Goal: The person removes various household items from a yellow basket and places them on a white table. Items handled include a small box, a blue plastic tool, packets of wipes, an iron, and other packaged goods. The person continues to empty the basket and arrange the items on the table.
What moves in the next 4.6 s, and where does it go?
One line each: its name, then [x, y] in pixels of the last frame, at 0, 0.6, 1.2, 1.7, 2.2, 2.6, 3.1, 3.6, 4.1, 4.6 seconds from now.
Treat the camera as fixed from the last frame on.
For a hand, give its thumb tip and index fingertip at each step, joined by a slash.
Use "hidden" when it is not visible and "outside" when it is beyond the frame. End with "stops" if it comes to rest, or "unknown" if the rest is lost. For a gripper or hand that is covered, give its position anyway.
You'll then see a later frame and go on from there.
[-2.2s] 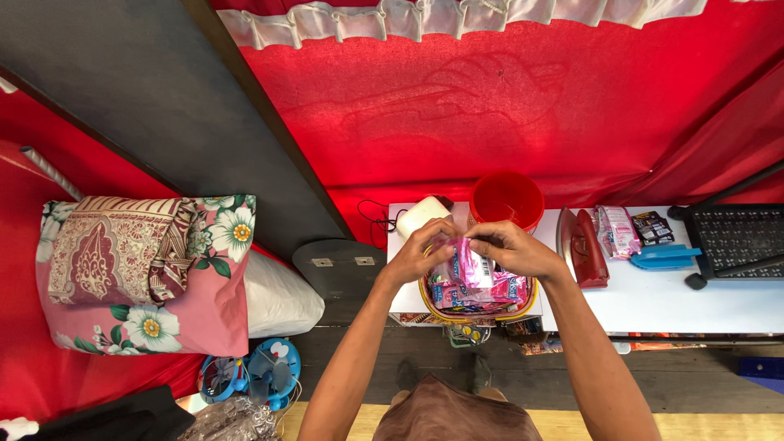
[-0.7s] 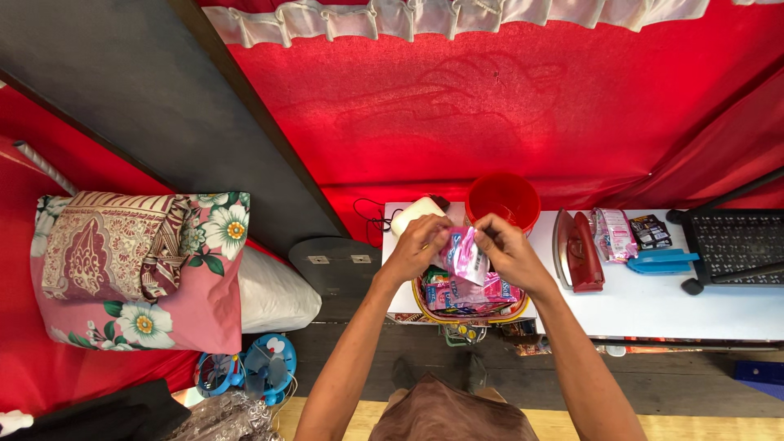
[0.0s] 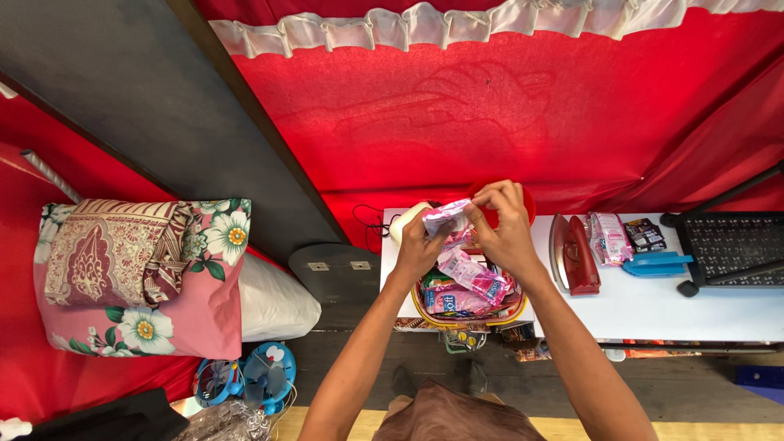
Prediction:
bunch of pink Soft packets: [447, 218] [447, 213] [451, 213] [481, 266] [514, 261] [595, 254] [619, 248] [594, 253] [630, 270] [578, 273]
left hand: [451, 222]/[448, 218] [442, 206]/[438, 201] [438, 276]/[436, 258] [453, 260]/[448, 242] [489, 251]/[486, 240] [556, 244]/[558, 220] [569, 260]/[566, 245] [569, 258]/[568, 241] [624, 275]/[603, 260] [580, 275]/[556, 264]
right hand: [465, 208]/[474, 205] [454, 243]/[458, 234] [466, 232]/[458, 223] [513, 266]/[499, 265] [523, 270]/[514, 260] [597, 254]/[582, 238] [654, 250]/[631, 238] [597, 262]/[594, 241] [631, 272]/[620, 256] [661, 276]/[638, 273]

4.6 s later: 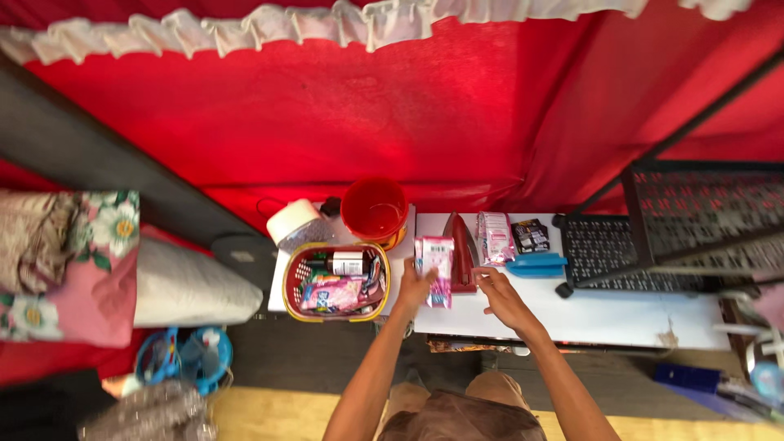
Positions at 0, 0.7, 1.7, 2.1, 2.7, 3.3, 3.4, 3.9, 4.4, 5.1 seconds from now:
bunch of pink Soft packets: [435, 268] [424, 237] [421, 243] stops
brown bottle with white label: [345, 262] [345, 262] [345, 262] [345, 262] [339, 261] [331, 259] [329, 257] [357, 303] [499, 384] [506, 278]
left hand: [436, 270]/[421, 259] [424, 242]/[410, 241] [322, 375]/[319, 365] [273, 385]/[273, 375] [271, 306]/[271, 298] [282, 274]/[287, 255] [280, 275]/[289, 254] [324, 323]/[334, 293] [443, 378]/[449, 362] [477, 294]/[479, 284]
right hand: [480, 275]/[474, 270] [472, 262]/[468, 259] [383, 326]/[381, 319] [327, 326]/[328, 315] [311, 273]/[309, 258] [297, 268]/[310, 238] [292, 273]/[307, 241] [309, 313]/[342, 294] [474, 404]/[512, 395] [496, 286]/[519, 267]

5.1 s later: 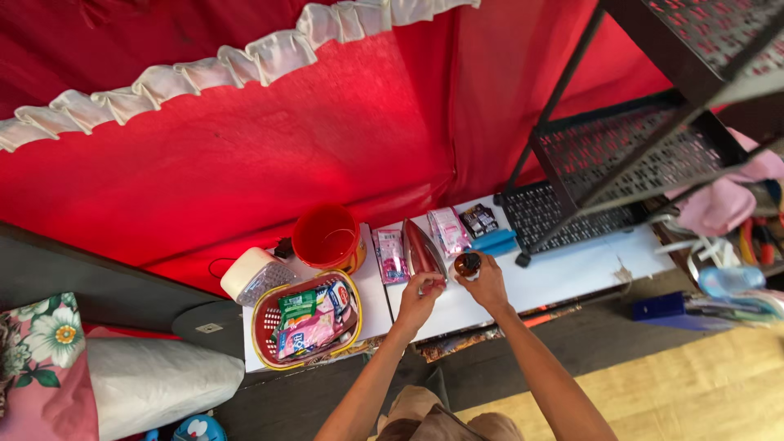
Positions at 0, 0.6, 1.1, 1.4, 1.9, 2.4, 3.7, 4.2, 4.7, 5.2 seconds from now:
brown bottle with white label: [467, 266] [451, 266] [439, 258] stops
pink Soft packet: [306, 334] [306, 334] [306, 334] [306, 334] [306, 334] [273, 337] [290, 308] [284, 300] [391, 370] [424, 350]
left hand: [440, 288]/[440, 277] [444, 279]/[441, 270] [412, 302]/[408, 294] [361, 354]/[355, 345] outside [204, 407]/[201, 400] [227, 319]/[233, 316] [238, 322]/[246, 302] [350, 398]/[355, 389] [403, 366]/[404, 353]
right hand: [456, 275]/[471, 251] [451, 278]/[460, 245] [476, 321]/[486, 307] [432, 352]/[435, 345] [301, 384]/[305, 374] [275, 372]/[277, 358] [268, 318]/[267, 297] [256, 297]/[267, 282] [381, 391]/[395, 368] [427, 363]/[432, 349]

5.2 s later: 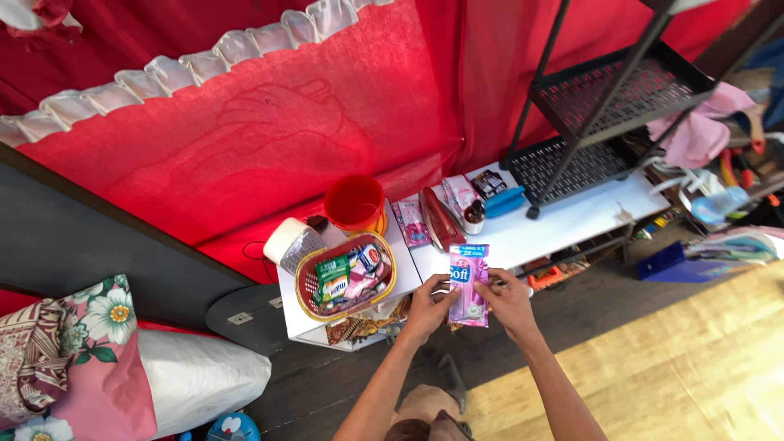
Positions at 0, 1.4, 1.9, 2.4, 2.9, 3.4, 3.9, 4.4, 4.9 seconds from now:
pink Soft packet: [468, 284] [399, 208] [397, 200] [396, 212] stops
green Mama soap pouch: [332, 278] [332, 278] [332, 278] [332, 278] [332, 278] [332, 278] [332, 278] [326, 277] [307, 280]
left hand: [458, 290]/[455, 281] [402, 217]/[387, 201] [409, 214]/[395, 203] [382, 317]/[375, 309] [305, 390]/[300, 378] [272, 338]/[267, 330] [281, 309]/[282, 303] [277, 298]/[280, 290] [279, 276]/[279, 262]
right hand: [478, 286]/[480, 275] [401, 193]/[404, 181] [403, 179]/[403, 176] [393, 261]/[389, 261] [318, 321]/[311, 308] [311, 312]/[310, 306] [298, 305]/[306, 300] [315, 289]/[338, 261] [297, 273]/[307, 258]

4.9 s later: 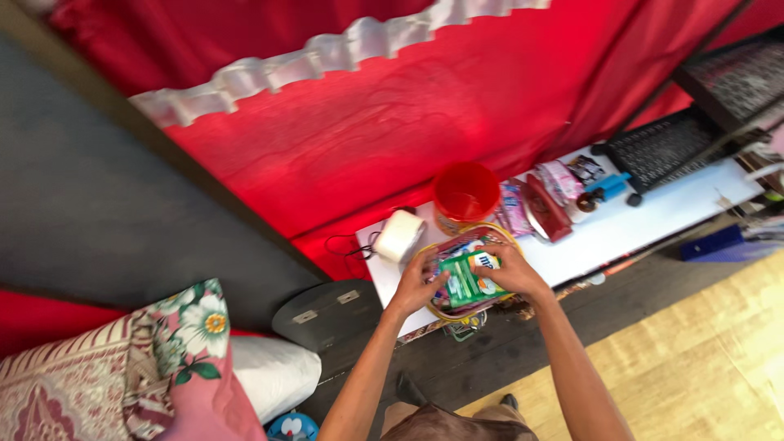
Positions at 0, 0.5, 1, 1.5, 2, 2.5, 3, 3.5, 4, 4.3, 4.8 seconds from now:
green Mama soap pouch: [469, 277] [597, 273] [645, 250] [628, 220] [614, 201] [598, 192] stops
pink Soft packet: hidden [456, 273] [456, 273] [456, 273] [456, 273] [456, 273] [456, 273] [456, 273] [456, 273] [435, 277] [425, 267]
left hand: [446, 274]/[437, 258] [586, 277]/[580, 273] [644, 247]/[636, 237] [642, 227]/[626, 211] [662, 214]/[651, 206] [649, 210]/[617, 198] [646, 205]/[627, 193] [609, 288]/[595, 277] [534, 384]/[518, 370] [478, 353]/[463, 341] [400, 295]/[390, 286]
right hand: [473, 270]/[474, 253] [634, 277]/[628, 270] [691, 241]/[684, 239] [662, 211]/[658, 214] [652, 181]/[650, 177] [639, 181]/[641, 159] [648, 180]/[652, 157] [661, 246]/[657, 242] [533, 304]/[527, 295] [461, 287]/[454, 273] [439, 291]/[430, 239]

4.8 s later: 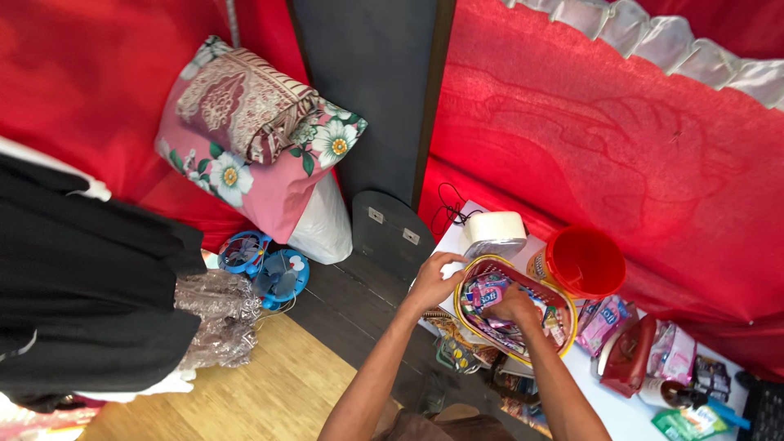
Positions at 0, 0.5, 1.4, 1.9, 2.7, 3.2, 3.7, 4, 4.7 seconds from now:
pink Soft packet: [491, 296] [529, 319] outside outside [627, 345] [641, 334] [616, 335] stops
left hand: [465, 273]/[466, 261] [480, 261]/[486, 255] outside/[598, 429] outside/[657, 436] [649, 348]/[655, 334] [661, 359]/[655, 346] [635, 421]/[639, 406] [495, 370]/[495, 356] [457, 312]/[459, 303]
right hand: [482, 316]/[523, 284] [526, 310]/[544, 299] outside outside outside/[738, 435] outside [662, 408]/[656, 403] [562, 372]/[559, 367] [508, 318]/[507, 305]

